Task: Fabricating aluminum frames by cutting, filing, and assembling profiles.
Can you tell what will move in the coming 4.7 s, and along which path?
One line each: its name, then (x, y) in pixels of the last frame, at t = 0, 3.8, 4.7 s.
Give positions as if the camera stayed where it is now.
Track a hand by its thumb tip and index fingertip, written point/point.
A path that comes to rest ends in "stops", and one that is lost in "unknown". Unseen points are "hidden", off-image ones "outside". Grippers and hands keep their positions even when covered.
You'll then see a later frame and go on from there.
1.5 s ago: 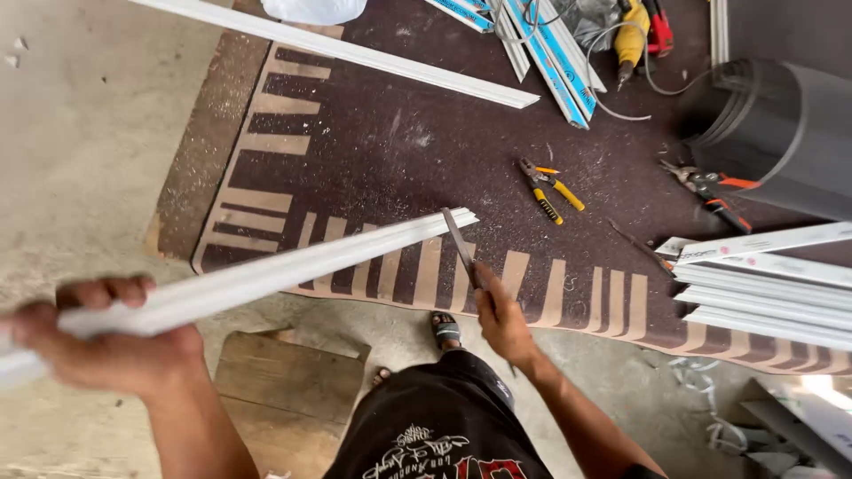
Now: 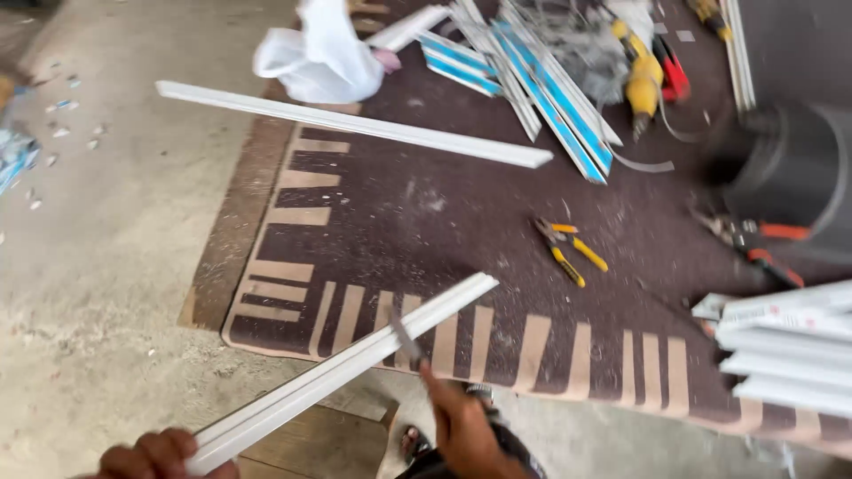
white mitred aluminum profile: (253, 419) (394, 141) (351, 392)
flat metal file: (414, 353) (430, 194) outside
right hand: (443, 378)/(433, 353) (379, 231)/(404, 214) outside

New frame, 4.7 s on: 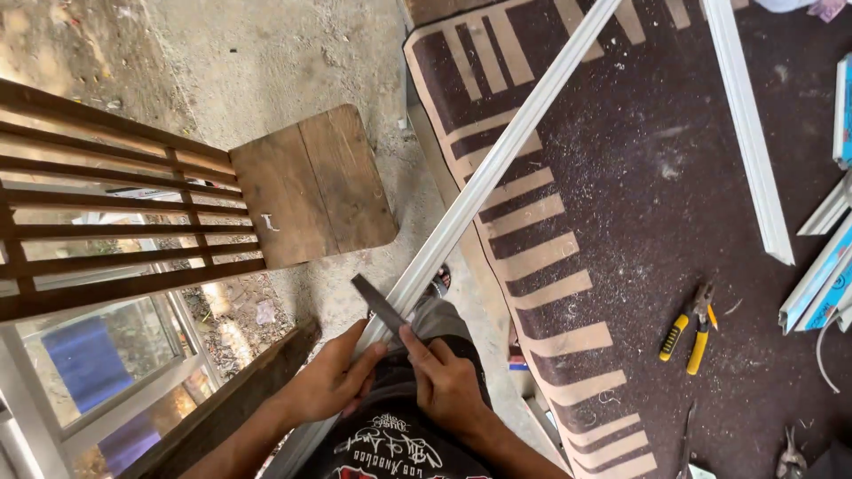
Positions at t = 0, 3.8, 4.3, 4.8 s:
white mitred aluminum profile: (459, 220) hidden (498, 211) (489, 264)
flat metal file: (393, 319) (602, 38) (557, 156) (534, 220)
right hand: (417, 355)/(408, 320) (579, 86)/(596, 61) (546, 188)/(559, 168) (515, 261)/(535, 233)

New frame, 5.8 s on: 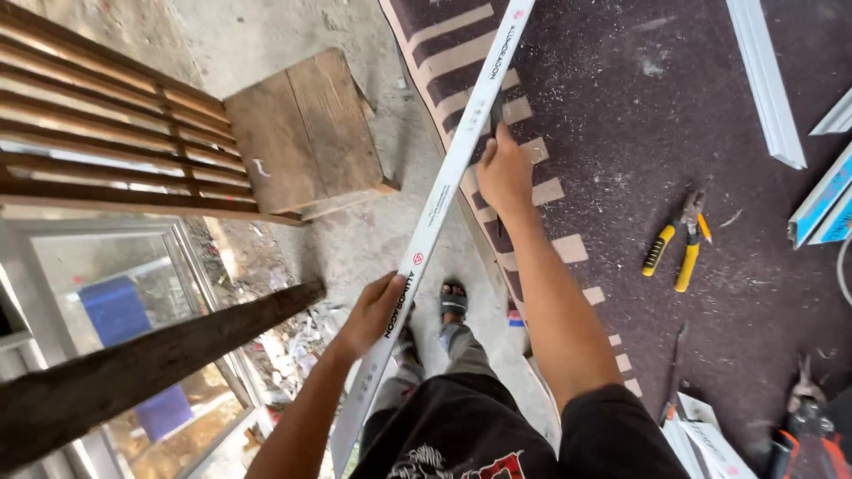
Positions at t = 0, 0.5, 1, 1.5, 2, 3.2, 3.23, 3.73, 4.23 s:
white mitred aluminum profile: (450, 180) (462, 197) (463, 199) (461, 195) (465, 193) (480, 189) (477, 184) (484, 195) (506, 178)
flat metal file: (497, 126) (479, 268) (454, 311) (463, 246) (472, 219) (466, 367) (460, 390) (453, 390) outside
left hand: (404, 272)/(414, 268) (414, 308)/(423, 346) (409, 312)/(421, 349) (415, 307)/(424, 345) (424, 303)/(431, 339) (457, 274)/(473, 301) (457, 272)/(470, 297) (470, 265)/(475, 287) (483, 247)/(483, 271)
right hand: (493, 148)/(501, 132) (475, 283)/(486, 252) (450, 344)/(466, 307) (458, 266)/(477, 228) (462, 265)/(478, 227) (451, 426)/(473, 386) (449, 442)/(470, 402) (434, 452)/(461, 413) outside

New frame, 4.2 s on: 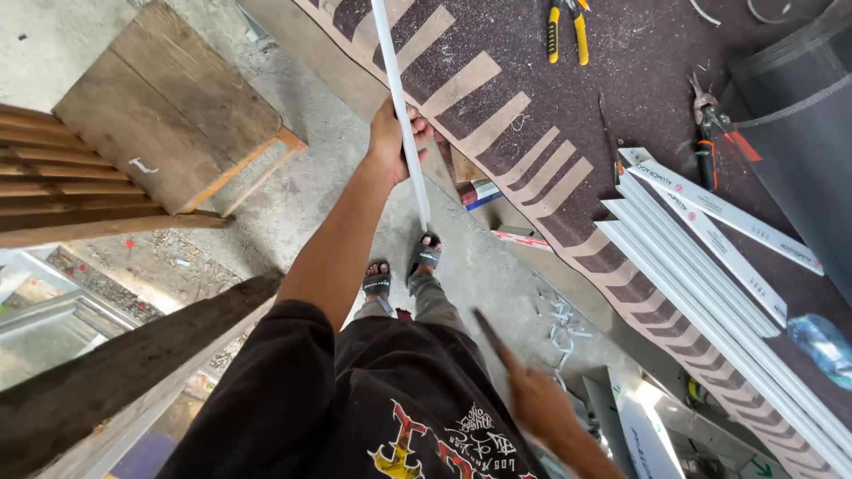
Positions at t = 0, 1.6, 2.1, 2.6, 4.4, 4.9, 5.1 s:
white mitred aluminum profile: (386, 40) (566, 175) (611, 209) stops
flat metal file: (503, 353) (684, 288) (671, 247) (657, 204) (679, 70) stops
thin knife with orange handle: (610, 140) (610, 140) (610, 140) (610, 140) (629, 113) (576, 193) (534, 94)
left hand: (397, 99)/(408, 120) (688, 257)/(662, 237) (592, 278)/(584, 265) (613, 142)/(554, 121) unknown
right hand: (512, 378)/(503, 347) (668, 341)/(706, 321) unknown

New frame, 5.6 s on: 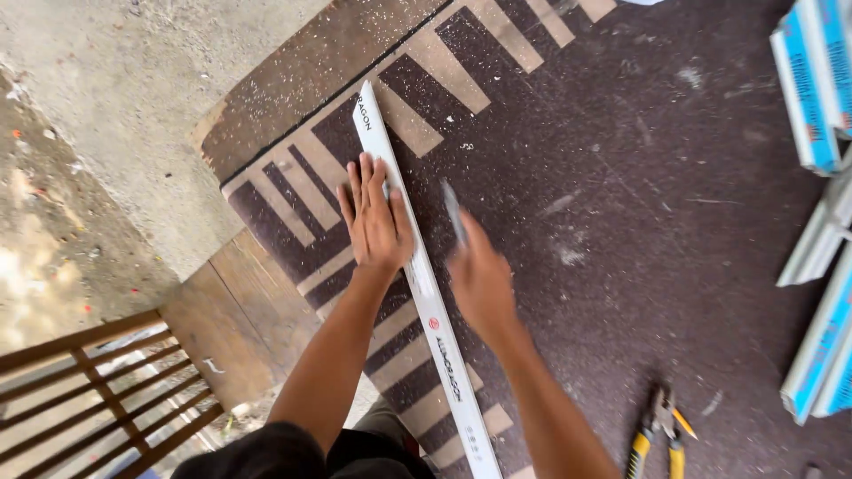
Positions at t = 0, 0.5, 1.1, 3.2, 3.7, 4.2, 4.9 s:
white mitred aluminum profile: (431, 313) (424, 279) (431, 293) (442, 439) (433, 401) (432, 372) (412, 286)
left hand: (393, 190)/(377, 160) (387, 190)/(373, 160) (392, 168)/(381, 136) (443, 379)/(433, 356) (445, 359)/(421, 334) (411, 235)/(388, 203) (396, 235)/(383, 203)
right hand: (462, 254)/(468, 217) (390, 133)/(384, 100) (453, 306)/(441, 263) outside/(462, 463) outside unknown

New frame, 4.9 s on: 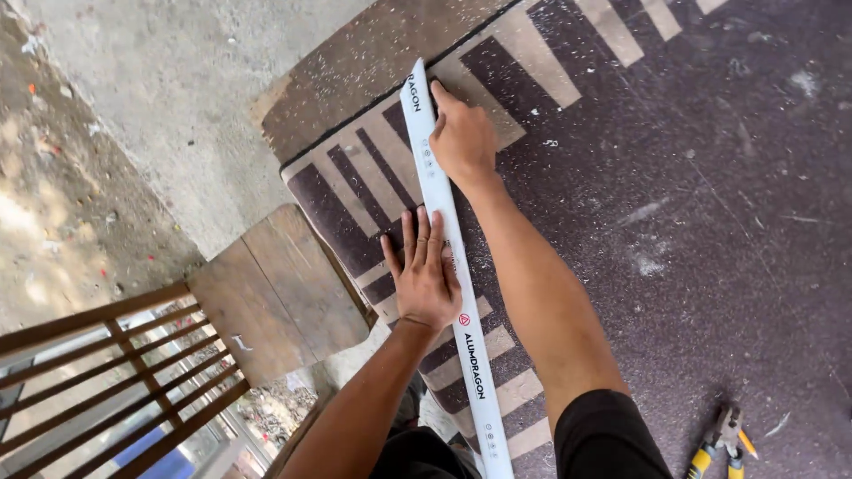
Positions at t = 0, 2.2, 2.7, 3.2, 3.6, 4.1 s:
white mitred aluminum profile: (465, 319) hidden hidden hidden outside outside
thin knife with orange handle: hidden hidden (461, 459) (518, 474) outside (542, 458)
yellow-handled pliers: (720, 446) (720, 446) (720, 446) (720, 446) (720, 446) (735, 413)
right hand: (440, 116)/(434, 81) outside outside outside outside (733, 472)/(738, 458)

